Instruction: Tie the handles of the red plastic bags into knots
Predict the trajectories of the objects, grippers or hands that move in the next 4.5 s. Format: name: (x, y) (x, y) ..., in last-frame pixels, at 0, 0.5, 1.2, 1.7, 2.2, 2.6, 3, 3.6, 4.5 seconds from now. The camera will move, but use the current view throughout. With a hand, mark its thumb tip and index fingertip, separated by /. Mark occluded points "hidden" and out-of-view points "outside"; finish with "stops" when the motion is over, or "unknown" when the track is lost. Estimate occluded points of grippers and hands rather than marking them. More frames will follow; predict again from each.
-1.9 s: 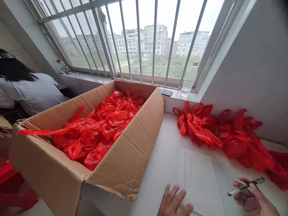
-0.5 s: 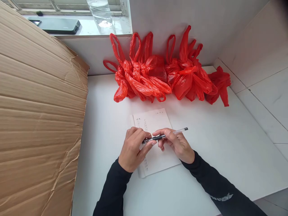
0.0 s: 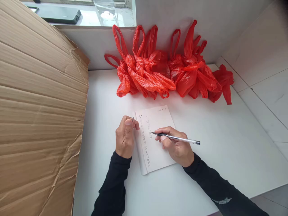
black and clear pen: (176, 138) (173, 141) (172, 141) (172, 142) (173, 141) (173, 141) (173, 140) (179, 126) (175, 134)
clear pen cap: (133, 119) (132, 116) (132, 116) (132, 116) (132, 116) (132, 116) (133, 116) (148, 125) (156, 140)
left hand: (130, 120)/(136, 130) (130, 118)/(136, 128) (131, 116)/(136, 128) (130, 116)/(136, 128) (131, 116)/(136, 128) (131, 116)/(136, 128) (131, 116)/(136, 127) (151, 130)/(155, 122) (152, 138)/(160, 152)
right hand: (161, 139)/(156, 135) (158, 143)/(155, 141) (159, 144)/(155, 143) (159, 144)/(155, 143) (160, 143)/(157, 142) (160, 144)/(157, 143) (160, 142)/(156, 142) (171, 126)/(169, 126) (168, 134)/(152, 137)

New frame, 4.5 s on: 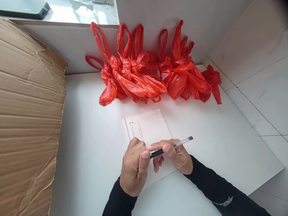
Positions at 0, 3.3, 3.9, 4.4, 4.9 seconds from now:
black and clear pen: (170, 148) (229, 120) stops
clear pen cap: (149, 156) (229, 129) stops
knotted red plastic bag: (109, 86) (141, 85) (138, 135) (155, 141) (155, 146)
left hand: (145, 153)/(155, 167) (134, 75)/(129, 81) (111, 143)/(113, 135) (150, 153)/(147, 139) (152, 159)/(137, 126)
right hand: (163, 146)/(145, 150) (210, 97)/(208, 88) (160, 131)/(154, 114) (172, 132)/(162, 122) (169, 134)/(158, 132)

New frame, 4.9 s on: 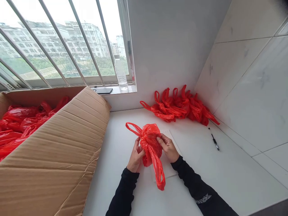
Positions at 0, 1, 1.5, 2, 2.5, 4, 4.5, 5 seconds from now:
knotted red plastic bag: (150, 143) (147, 142) (151, 142) (153, 139) (156, 138) (152, 162) stops
left hand: (147, 148)/(143, 135) (151, 147)/(143, 135) (150, 146)/(143, 132) (154, 150)/(146, 131) (154, 149)/(149, 136) (152, 147)/(151, 140) (147, 142)/(148, 142) (150, 144)/(149, 139)
right hand: (158, 138)/(154, 138) (154, 144)/(152, 135) (157, 140)/(157, 137) (159, 139)/(159, 135) (163, 138)/(163, 136) (156, 142)/(154, 136) (157, 141)/(154, 138) (157, 142)/(157, 141)

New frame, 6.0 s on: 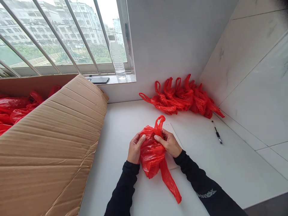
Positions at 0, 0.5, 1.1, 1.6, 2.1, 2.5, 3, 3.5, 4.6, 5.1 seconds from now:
knotted red plastic bag: (152, 151) (150, 149) (152, 146) (155, 141) (152, 140) (148, 140) (149, 139) (148, 134) (148, 141) (146, 139)
left hand: (147, 136)/(148, 132) (148, 138)/(143, 130) (150, 139)/(146, 130) (151, 139)/(152, 135) (151, 141)/(147, 131) (146, 135)/(145, 133) (149, 137)/(145, 130) (151, 140)/(146, 127) (145, 135)/(147, 133) (143, 135)/(144, 133)
right hand: (155, 136)/(154, 135) (154, 139)/(152, 134) (157, 135)/(156, 134) (162, 130)/(160, 129) (158, 134)/(156, 128) (155, 139)/(155, 125) (156, 138)/(156, 124) (160, 133)/(158, 122) (154, 138)/(154, 131) (154, 137)/(155, 135)

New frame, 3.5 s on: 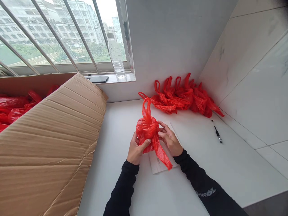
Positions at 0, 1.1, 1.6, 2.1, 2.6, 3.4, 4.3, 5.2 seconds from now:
knotted red plastic bag: (147, 133) (147, 140) (145, 138) (145, 136) (147, 137) (145, 135) (146, 135) (147, 132)
left hand: (151, 139)/(146, 127) (144, 135)/(146, 132) (142, 134)/(143, 132) (146, 136)/(146, 132) (147, 137)/(147, 134) (147, 138)/(144, 132) (144, 136)/(145, 132) (148, 138)/(144, 129)
right hand: (159, 132)/(158, 122) (154, 138)/(153, 131) (154, 136)/(154, 134) (153, 138)/(153, 137) (155, 137)/(155, 137) (152, 140)/(151, 139) (154, 138)/(153, 135) (154, 138)/(151, 131)

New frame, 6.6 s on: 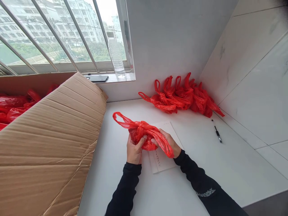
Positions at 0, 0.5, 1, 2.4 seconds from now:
knotted red plastic bag: (144, 136) (145, 135) (145, 135) (149, 132)
left hand: (146, 136)/(140, 127) (143, 135)/(144, 129) (146, 136)/(142, 129) (155, 144)/(146, 124)
right hand: (152, 143)/(152, 136) (154, 140)/(153, 138) (154, 138)/(153, 135) (160, 131)/(156, 129)

